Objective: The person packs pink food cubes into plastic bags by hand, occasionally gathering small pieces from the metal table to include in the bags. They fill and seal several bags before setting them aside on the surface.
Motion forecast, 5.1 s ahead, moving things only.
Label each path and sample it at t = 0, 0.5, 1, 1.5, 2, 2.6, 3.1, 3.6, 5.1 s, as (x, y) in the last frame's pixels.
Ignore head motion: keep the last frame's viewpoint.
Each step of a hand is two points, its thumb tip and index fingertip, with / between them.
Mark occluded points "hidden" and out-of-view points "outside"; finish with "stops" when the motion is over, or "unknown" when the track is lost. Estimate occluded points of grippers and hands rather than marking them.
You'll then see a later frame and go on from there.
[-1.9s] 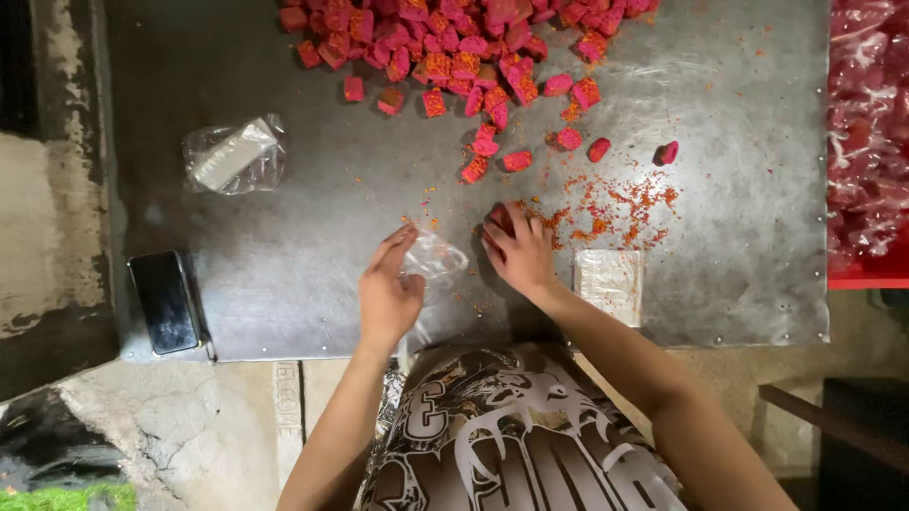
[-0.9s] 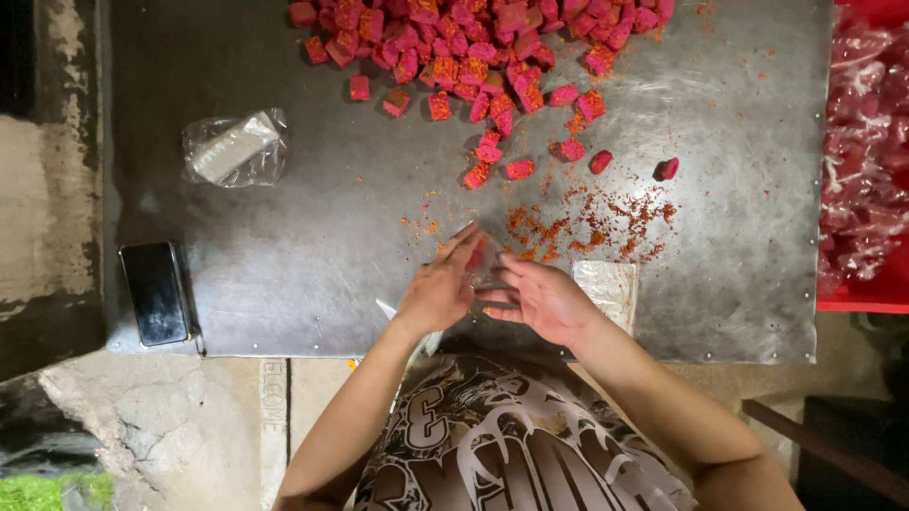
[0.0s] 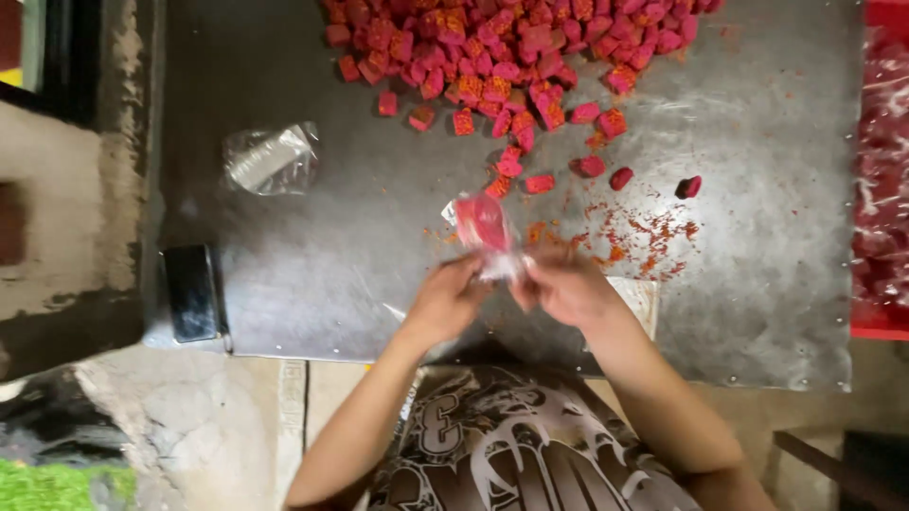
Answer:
clear plastic bag: (484, 237) (502, 269) (493, 323) (496, 306) (495, 318) (510, 293) (551, 330) hidden hidden
clear plastic bag: hidden hidden hidden hidden hidden hidden hidden (521, 310) (514, 259)
handful of pink food cubes: (481, 224) (501, 268) (500, 333) (498, 332) (496, 332) (524, 293) (554, 336) hidden hidden
left hand: (485, 287)/(487, 269) (473, 291)/(486, 286) (477, 314)/(493, 299) (491, 297)/(506, 273) (482, 303)/(495, 256) (518, 315)/(508, 298) (543, 317)/(553, 311) (528, 271)/(519, 243) (488, 302)/(476, 298)
right hand: (532, 264)/(519, 270) (535, 274)/(532, 284) (487, 315)/(485, 314) (498, 280)/(495, 284) (494, 283)/(494, 279) (523, 279)/(522, 280) (558, 292)/(541, 300) (580, 296)/(576, 276) (498, 291)/(496, 288)

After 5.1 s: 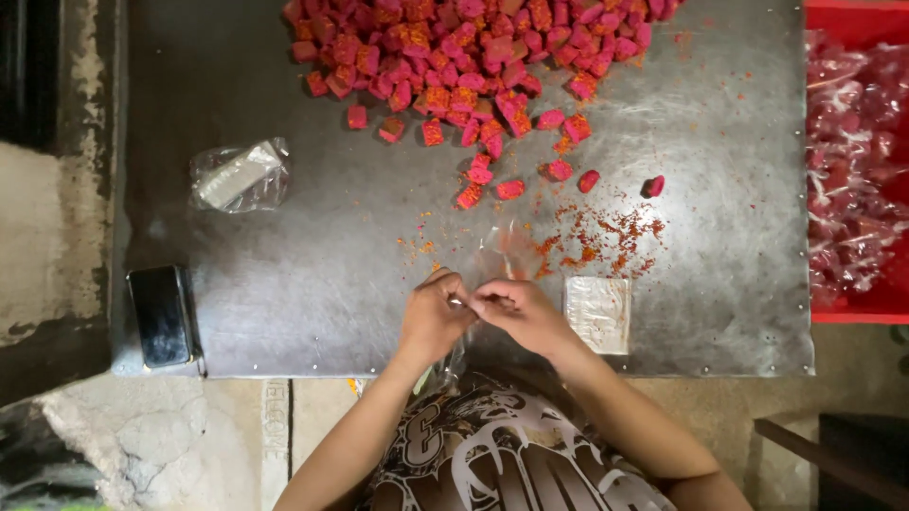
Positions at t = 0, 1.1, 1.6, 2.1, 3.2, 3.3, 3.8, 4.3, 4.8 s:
clear plastic bag: (500, 263) (412, 280) (438, 295) (478, 284) (433, 267) (454, 288) (461, 248) (474, 284) (455, 327)
handful of pink food cubes: (476, 177) (476, 177) (475, 182) (488, 289) (436, 271) (459, 299) (458, 240) (474, 284) (458, 334)
left hand: (476, 306)/(463, 303) (392, 303)/(401, 265) (415, 313)/(428, 277) (460, 315)/(476, 261) (419, 288)/(406, 252) (429, 295)/(411, 277) (455, 299)/(464, 289) (444, 300)/(447, 306) (451, 313)/(462, 290)
right hand: (485, 295)/(483, 292) (464, 224)/(470, 197) (464, 181)/(469, 169) (498, 264)/(475, 271) (449, 295)/(466, 276) (458, 289)/(481, 283) (488, 277)/(480, 281) (504, 293)/(493, 294) (455, 302)/(454, 298)

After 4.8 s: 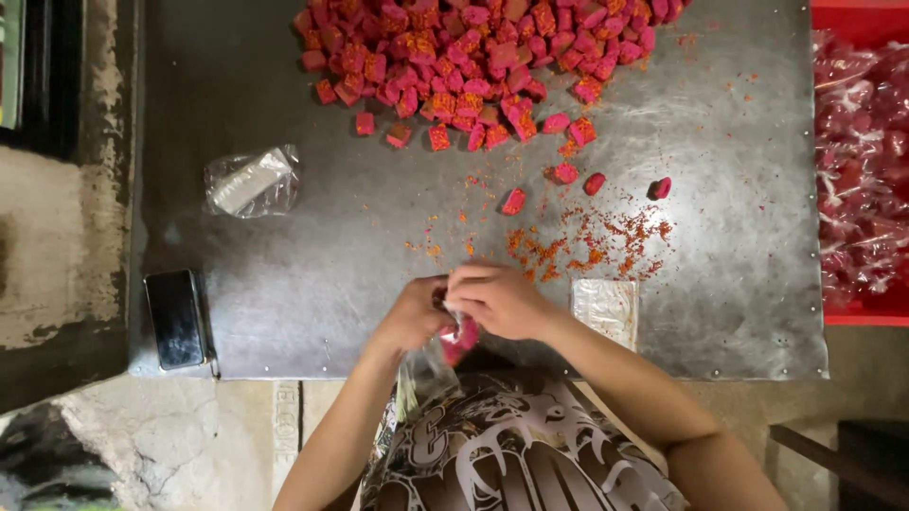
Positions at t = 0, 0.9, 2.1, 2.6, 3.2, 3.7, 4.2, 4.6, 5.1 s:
clear plastic bag: (457, 332) (512, 323) hidden hidden hidden hidden hidden hidden hidden
clear plastic bag: hidden hidden (482, 304) (491, 309) (500, 307) (485, 309) (468, 281) (458, 286) (458, 268)
handful of pink food cubes: (460, 338) (512, 326) hidden hidden hidden hidden hidden hidden hidden
left hand: (453, 318)/(464, 295) (504, 302)/(508, 294) (431, 275)/(450, 273) (478, 318)/(470, 256) (480, 307)/(474, 308) (484, 308)/(474, 315) (463, 302)/(454, 300) (434, 291)/(436, 290) (438, 308)/(454, 267)
right hand: (456, 306)/(456, 303) (509, 287)/(505, 287) (523, 275)/(514, 269) (496, 296)/(497, 294) (494, 279)/(489, 272) (485, 278)/(504, 281) (472, 294)/(468, 290) (471, 299)/(472, 273) (476, 311)/(458, 283)

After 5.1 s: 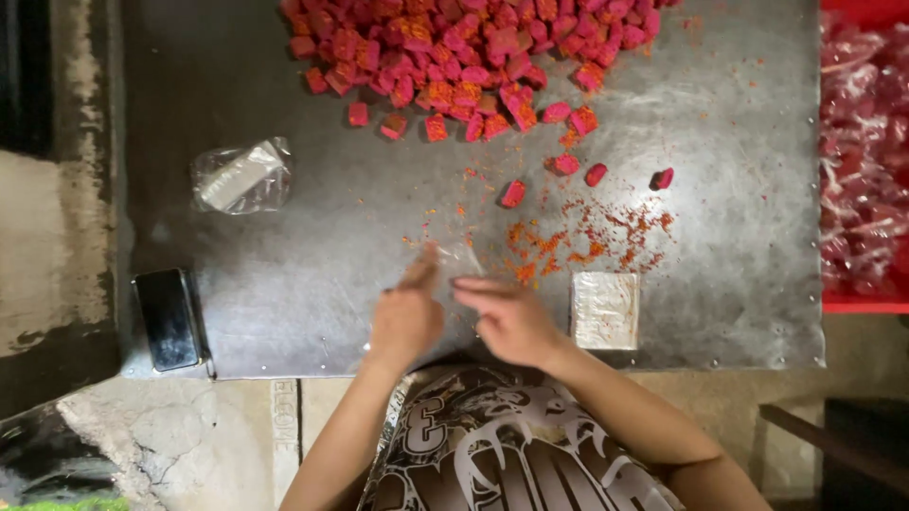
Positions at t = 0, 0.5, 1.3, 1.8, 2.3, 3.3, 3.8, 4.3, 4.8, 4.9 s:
clear plastic bag: (456, 267) (400, 297) (454, 312) (439, 318) (439, 319) (453, 262) (468, 288) (472, 296) (494, 311) (488, 295)
handful of pink food cubes: hidden (544, 131) (504, 190) (477, 209) (458, 204) (462, 272) (477, 296) (474, 302) (497, 328) (492, 308)
pink food cube: (513, 193) (513, 193) (513, 193) (513, 193) (448, 218) hidden hidden hidden hidden hidden
left hand: (435, 307)/(452, 266) (373, 319)/(383, 279) (425, 319)/(443, 288) (416, 319)/(430, 285) (414, 323)/(429, 290) (455, 294)/(464, 241) (452, 300)/(444, 285) (444, 289)/(446, 280) (465, 311)/(480, 277) (458, 294)/(467, 280)
right hand: (474, 311)/(457, 282) (525, 152)/(533, 137) (505, 180)/(509, 173) (481, 225)/(497, 193) (443, 218)/(454, 196) (478, 298)/(475, 261) (491, 281)/(491, 277) (497, 289)/(497, 289) (494, 275)/(492, 273) (495, 258)/(490, 254)

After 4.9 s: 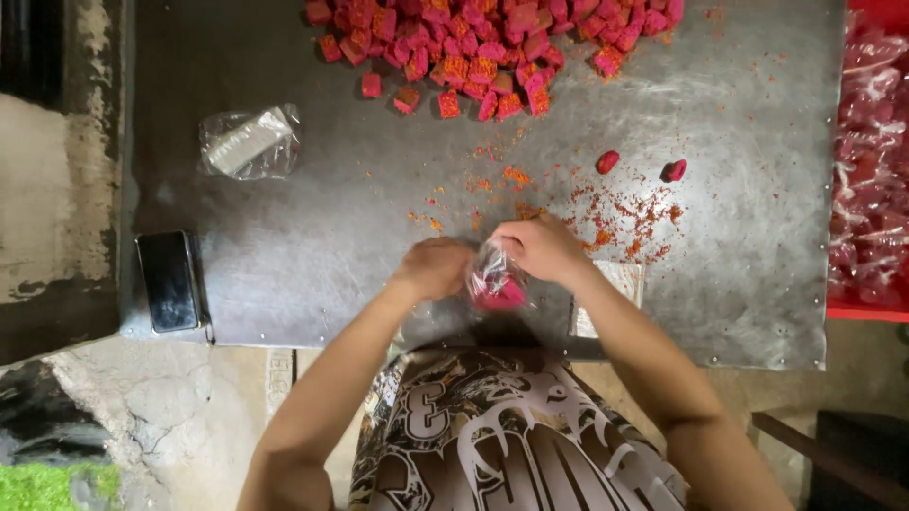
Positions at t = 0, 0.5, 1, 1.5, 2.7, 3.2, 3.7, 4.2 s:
clear plastic bag: (496, 280) (480, 261) (465, 340) (456, 324) (811, 158) hidden hidden hidden
clear plastic bag: hidden hidden hidden hidden (451, 321) (462, 263) (495, 267) (495, 272)
handful of pink food cubes: (500, 292) (481, 266) (466, 346) (458, 330) (808, 158) hidden hidden hidden
left hand: (465, 278)/(475, 264) (458, 285)/(469, 276) (455, 304)/(457, 311) (458, 299)/(469, 254) (446, 254)/(438, 245) (405, 232)/(412, 236) (464, 267)/(462, 262) (481, 290)/(467, 293)
right hand: (505, 242)/(500, 238) (509, 266)/(501, 264) (484, 306)/(473, 305) (466, 282)/(463, 279) (775, 187)/(774, 184) (511, 263)/(507, 267) (535, 247)/(530, 266) (500, 289)/(497, 267)

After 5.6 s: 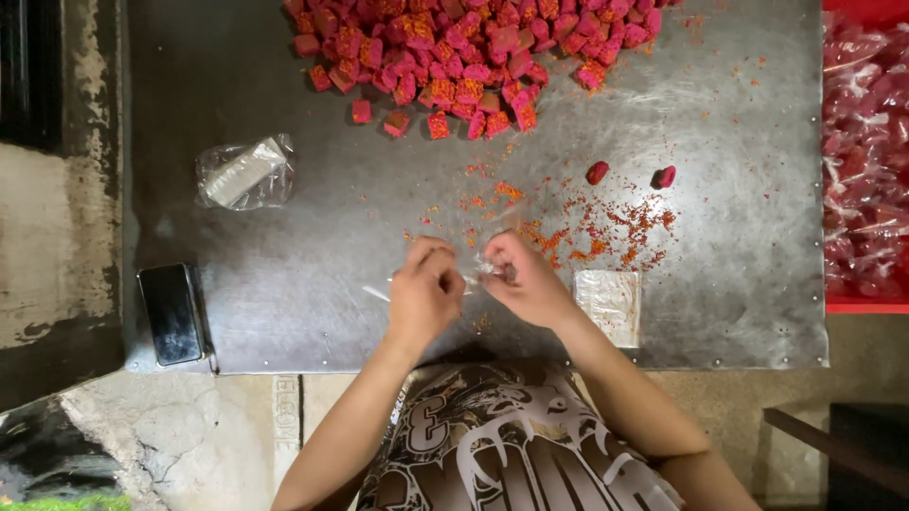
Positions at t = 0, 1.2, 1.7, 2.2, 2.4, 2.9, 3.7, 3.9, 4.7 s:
clear plastic bag: (483, 260) (405, 284) (411, 278) (411, 257) (448, 249) (453, 276) (482, 310) (478, 333) (478, 315)
handful of pink food cubes: hidden (501, 109) (478, 151) (505, 247) (484, 304) (466, 290) (479, 320) (479, 347) (477, 327)
left hand: (456, 275)/(456, 272) (379, 292)/(382, 252) (386, 292)/(391, 253) (396, 280)/(399, 241) (430, 284)/(444, 244) (444, 318)/(461, 259) (474, 338)/(473, 295) (463, 351)/(458, 341) (444, 293)/(446, 307)
right hand: (488, 274)/(491, 256) (481, 134)/(507, 80) (470, 167)/(479, 142) (519, 220)/(491, 221) (494, 276)/(469, 285) (489, 280)/(467, 283) (494, 306)/(499, 306) (488, 315)/(491, 316) (506, 266)/(500, 270)

